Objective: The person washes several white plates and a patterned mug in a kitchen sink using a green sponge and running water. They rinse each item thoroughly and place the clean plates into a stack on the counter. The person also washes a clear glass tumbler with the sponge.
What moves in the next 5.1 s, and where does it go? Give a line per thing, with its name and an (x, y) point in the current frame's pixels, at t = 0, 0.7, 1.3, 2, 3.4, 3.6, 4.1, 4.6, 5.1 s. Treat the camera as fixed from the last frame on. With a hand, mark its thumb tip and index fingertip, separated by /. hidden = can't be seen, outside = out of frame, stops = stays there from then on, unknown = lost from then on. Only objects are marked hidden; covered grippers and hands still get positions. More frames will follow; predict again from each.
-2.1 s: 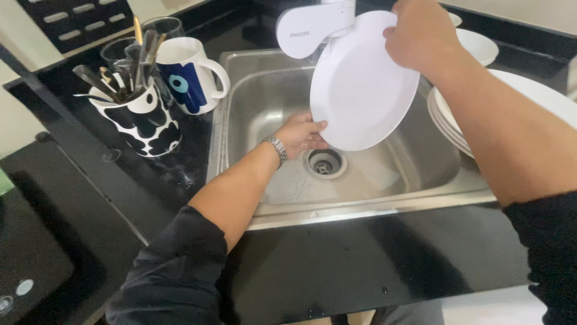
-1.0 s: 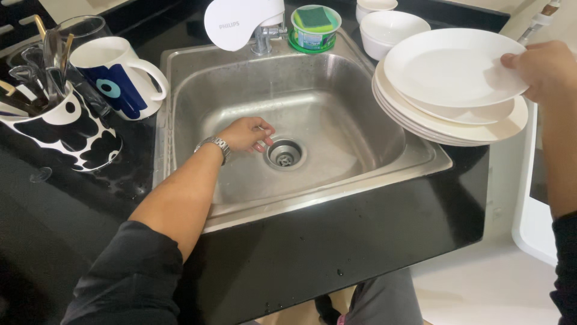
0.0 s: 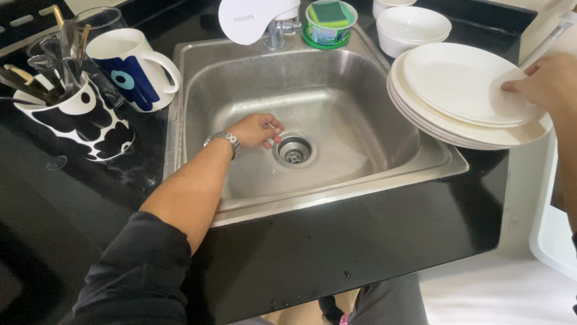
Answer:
white plate: (469, 83) (453, 73) stops
white mug with blue flower pattern: (129, 70) (129, 70) (129, 70) (129, 70) (241, 108) (261, 122) (298, 130) (300, 101) (325, 94)
green sponge: (329, 13) (329, 13) (329, 13) (329, 13) (322, 24) (326, 17) (322, 82) (320, 84) (343, 96)
left hand: (279, 135)/(284, 137) (286, 126)/(284, 115) (273, 111)/(274, 108) (215, 96)/(208, 82) (227, 110)/(243, 117) (268, 132)/(264, 142) (270, 135)/(284, 147) (283, 123)/(301, 136) (285, 116)/(292, 134)
right hand: (489, 86)/(523, 83) (366, 76)/(364, 72) (292, 160)/(291, 156) (286, 149)/(288, 152) (327, 37)/(316, 16) (329, 30)/(324, 2) (336, 107)/(325, 72) (330, 129)/(302, 106) (330, 100)/(313, 125)

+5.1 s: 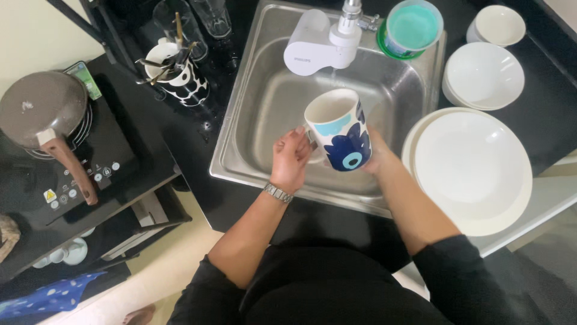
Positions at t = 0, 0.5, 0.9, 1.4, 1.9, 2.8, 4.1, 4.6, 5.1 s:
white mug with blue flower pattern: (339, 130) (320, 126) (319, 136) (333, 141) (334, 146) (341, 152) (328, 163) (342, 158) (348, 146)
green sponge: (352, 137) (369, 143) (333, 147) hidden hidden hidden hidden hidden hidden
left hand: (303, 134)/(301, 151) (311, 142)/(304, 152) (315, 145)/(304, 157) (346, 168)/(332, 166) (285, 131)/(307, 139) (339, 148)/(333, 115) (319, 141)/(331, 148) (324, 178)/(337, 138) (312, 152)/(321, 157)
right hand: (350, 125)/(333, 132) (385, 135)/(382, 129) (330, 171)/(330, 147) (358, 140)/(350, 142) (338, 175)/(333, 154) (349, 163)/(337, 151) (335, 195)/(325, 172) (378, 166)/(350, 143) (359, 161)/(350, 141)

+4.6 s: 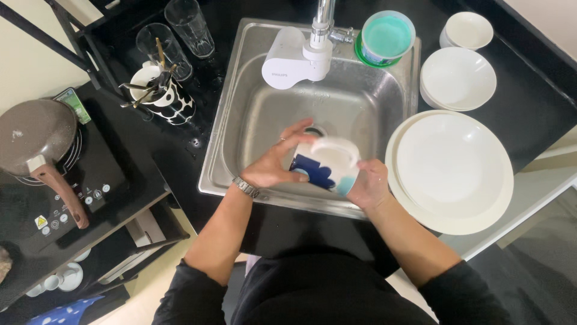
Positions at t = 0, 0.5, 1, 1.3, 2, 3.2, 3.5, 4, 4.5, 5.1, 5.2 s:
white mug with blue flower pattern: (325, 166) (330, 154) (308, 177) (313, 171) (325, 160) (323, 162) (309, 182) (322, 177) (312, 168) (325, 157) (322, 151)
green sponge: hidden hidden hidden hidden hidden hidden hidden hidden (338, 138) (329, 112) (331, 108)
left hand: (309, 187)/(318, 148) (296, 162)/(307, 167) (301, 162)/(304, 161) (307, 172)/(308, 148) (296, 163)/(305, 161) (302, 177)/(308, 173) (288, 150)/(312, 165) (316, 178)/(316, 159) (295, 140)/(295, 154) (290, 147)/(294, 170) (292, 146)/(298, 166)
right hand: (360, 172)/(332, 151) (341, 168)/(331, 149) (313, 208)/(310, 195) (316, 195)/(305, 180) (334, 180)/(322, 162) (338, 172)/(326, 161) (318, 215)/(306, 192) (330, 201)/(320, 181) (327, 149)/(327, 139) (338, 125)/(330, 103) (339, 127)/(332, 105)

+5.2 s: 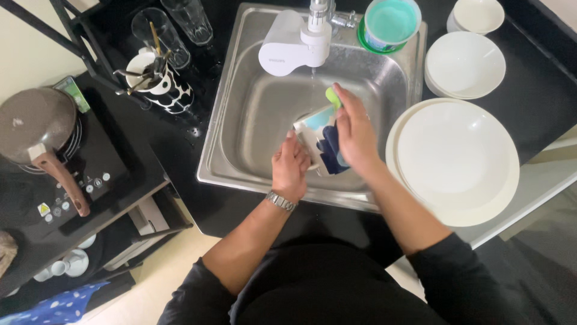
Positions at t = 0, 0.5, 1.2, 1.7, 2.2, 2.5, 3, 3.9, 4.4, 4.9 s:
white mug with blue flower pattern: (323, 141) (331, 156) (327, 156) (297, 138) (300, 164) (298, 149) (313, 166) (308, 140) (290, 130) (279, 101)
green sponge: (333, 97) (330, 110) (307, 127) (323, 169) (306, 139) (325, 131) hidden hidden (320, 162) (326, 162)
left hand: (292, 136)/(298, 157) (295, 148)/(292, 167) (289, 147)/(288, 164) (263, 137)/(263, 154) (286, 147)/(280, 164) (290, 146)/(282, 161) (314, 166)/(304, 170) (271, 134)/(274, 159) (273, 129)/(280, 149) (272, 99)/(277, 107)
right hand: (340, 116)/(334, 93) (342, 102)/(327, 100) (337, 121)/(325, 123) (327, 148)/(320, 159) (307, 150)/(298, 125) (317, 144)/(323, 122) (304, 192)/(300, 179) (325, 120)/(321, 113) (326, 152)/(320, 156) (331, 155)/(330, 151)

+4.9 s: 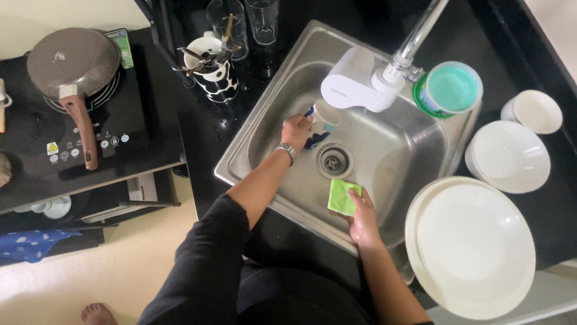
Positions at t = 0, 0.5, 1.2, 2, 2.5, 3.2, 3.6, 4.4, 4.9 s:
white mug with blue flower pattern: (320, 124) (317, 102) stops
green sponge: (343, 197) (344, 198) (343, 194) (344, 196) (344, 193) (348, 170) (371, 148) (345, 131) (322, 171)
clear glass tumbler: (263, 20) (263, 20) (263, 20) outside (292, 39) (340, 169) (331, 159) (330, 163) (325, 149)
left hand: (314, 119)/(316, 128) (303, 107)/(304, 103) (298, 90)/(298, 84) (272, 20)/(278, 3) (294, 40)/(299, 44) (330, 157)/(332, 151) (337, 153)/(318, 143) (315, 139)/(334, 153) (311, 133)/(321, 140)
right hand: (351, 193)/(350, 187) (351, 193)/(350, 186) (350, 191)/(350, 184) (358, 192)/(351, 191) (364, 189)/(351, 187) (363, 168)/(351, 161) (373, 143)/(385, 144) (354, 134)/(350, 123) (323, 179)/(321, 171)

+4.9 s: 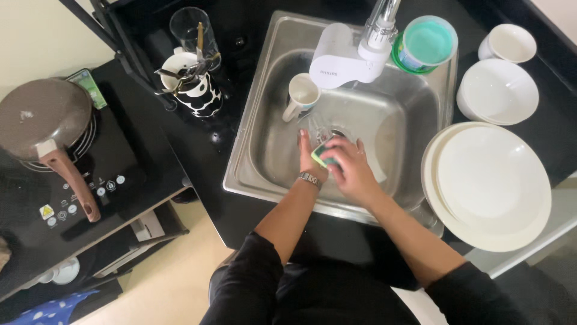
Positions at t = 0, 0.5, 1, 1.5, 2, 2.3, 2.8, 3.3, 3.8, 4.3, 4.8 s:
green sponge: (325, 154) (334, 149) (316, 161) (343, 112) (349, 106) (322, 141) (338, 119) (341, 110) (353, 97) (344, 97) (326, 126)
clear glass tumbler: (316, 134) (326, 131) (321, 133) (323, 137) (337, 139) (323, 127) (329, 139) (321, 135) (328, 134) (327, 131) (319, 129)
left hand: (302, 121)/(311, 125) (316, 123)/(332, 125) (308, 119)/(321, 123) (307, 122)/(324, 113) (326, 124)/(341, 123) (306, 121)/(333, 121) (319, 118)/(343, 122) (298, 121)/(332, 109) (310, 117)/(331, 113) (311, 122)/(315, 115) (311, 121)/(332, 120)
right hand: (328, 162)/(323, 154) (334, 153)/(331, 140) (316, 166)/(312, 158) (340, 107)/(344, 95) (341, 105)/(345, 93) (326, 149)/(332, 131) (336, 136)/(341, 117) (343, 109)/(344, 99) (361, 91)/(363, 82) (343, 99)/(346, 80) (333, 138)/(330, 112)

